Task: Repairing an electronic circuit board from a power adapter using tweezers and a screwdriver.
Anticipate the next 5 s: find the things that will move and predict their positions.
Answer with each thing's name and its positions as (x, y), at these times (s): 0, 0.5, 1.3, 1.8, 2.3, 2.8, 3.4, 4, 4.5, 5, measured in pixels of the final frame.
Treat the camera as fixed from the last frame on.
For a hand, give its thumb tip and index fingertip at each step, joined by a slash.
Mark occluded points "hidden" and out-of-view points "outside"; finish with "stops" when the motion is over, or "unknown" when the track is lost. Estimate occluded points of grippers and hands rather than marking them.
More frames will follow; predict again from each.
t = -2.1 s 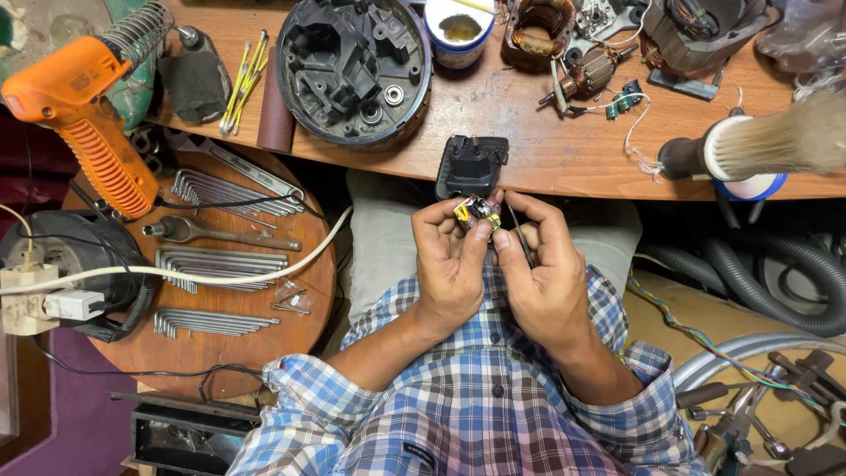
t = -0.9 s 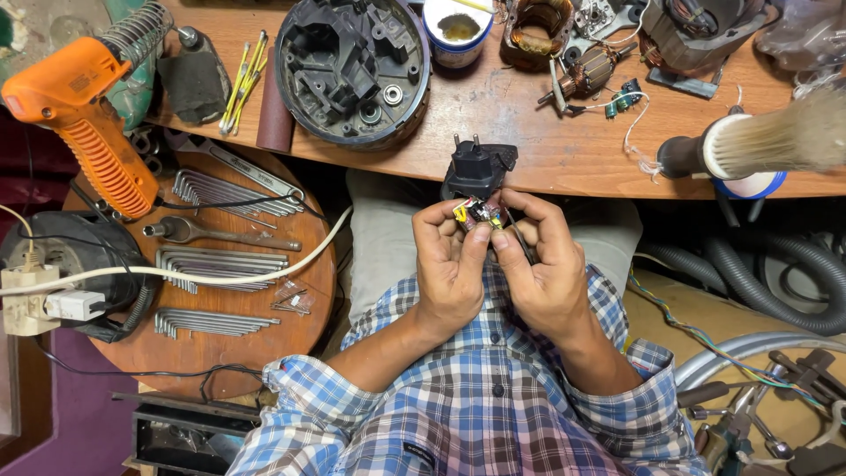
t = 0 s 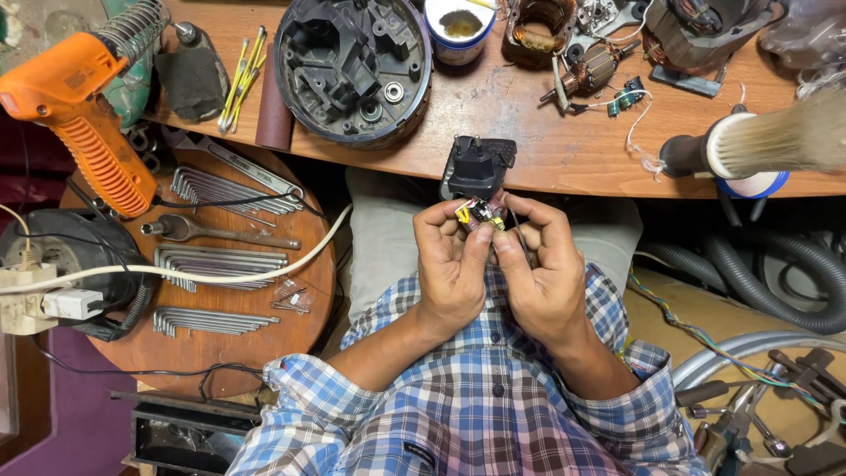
power adapter circuit board with attached black plug casing: (478, 213) (480, 212) (481, 210) (480, 209) (480, 217) (477, 219) (482, 222) (483, 233) stops
metal tweezers: (520, 235) (520, 236) (526, 234) (520, 233) (522, 224) (558, 221) (540, 224) (545, 226) (536, 241) (540, 234)
left hand: (479, 228)/(462, 202) (482, 227)/(465, 201) (481, 223)/(465, 194) (485, 221)/(466, 196) (485, 226)/(468, 197) (472, 237)/(465, 194) (474, 224)/(478, 192) (468, 222)/(486, 186) stops
right hand: (506, 234)/(510, 196) (505, 231)/(507, 194) (511, 232)/(504, 191) (509, 232)/(509, 193) (527, 231)/(529, 202) (548, 232)/(550, 197) (521, 224)/(516, 202) (535, 232)/(530, 209) (524, 238)/(512, 221) (529, 234)/(520, 211)

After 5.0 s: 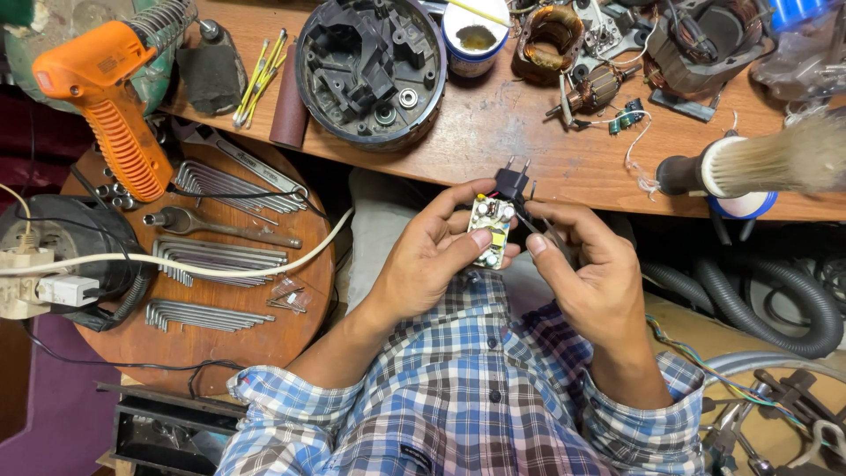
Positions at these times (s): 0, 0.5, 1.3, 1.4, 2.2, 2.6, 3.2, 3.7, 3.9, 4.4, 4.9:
power adapter circuit board with attached black plug casing: (490, 230) (473, 252) (481, 256) (489, 245) (482, 228) (464, 233) stops
metal tweezers: (545, 234) (528, 239) (534, 251) (544, 255) (528, 261) (512, 267) (497, 268) stops
left hand: (489, 236)/(495, 184) (475, 224)/(500, 194) (484, 212)/(494, 190) (439, 208)/(433, 152) (461, 233)/(489, 200) (421, 178)/(477, 196) (397, 185)/(472, 197) (410, 194)/(480, 205) (416, 196)/(479, 207) (421, 195)/(477, 207) (415, 188)/(469, 201)
right hand: (534, 234)/(527, 211) (500, 261)/(496, 231) (497, 283)/(502, 239) (499, 273)/(511, 228) (479, 258)/(509, 224) (464, 265)/(490, 231) (497, 272)/(486, 256) (497, 267)/(482, 257) (494, 269)/(479, 258) (491, 266)/(478, 257) (487, 261)/(477, 250)

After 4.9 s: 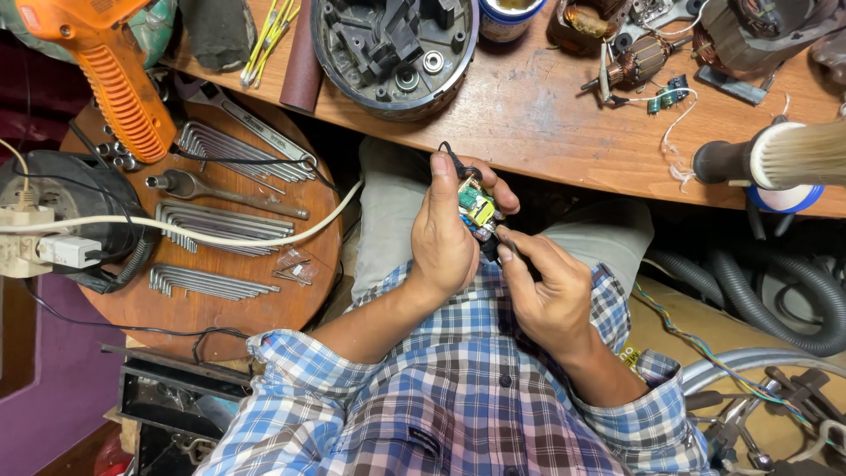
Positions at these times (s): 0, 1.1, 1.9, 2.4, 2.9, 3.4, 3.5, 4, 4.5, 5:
left hand: (433, 160)/(491, 177) (422, 167)/(482, 178) (411, 160)/(475, 175) (411, 156)/(477, 175) (424, 163)/(490, 180) (432, 165)/(491, 184) (433, 164)/(492, 183) (433, 164)/(493, 188) (430, 160)/(493, 186) (441, 167)/(499, 190)

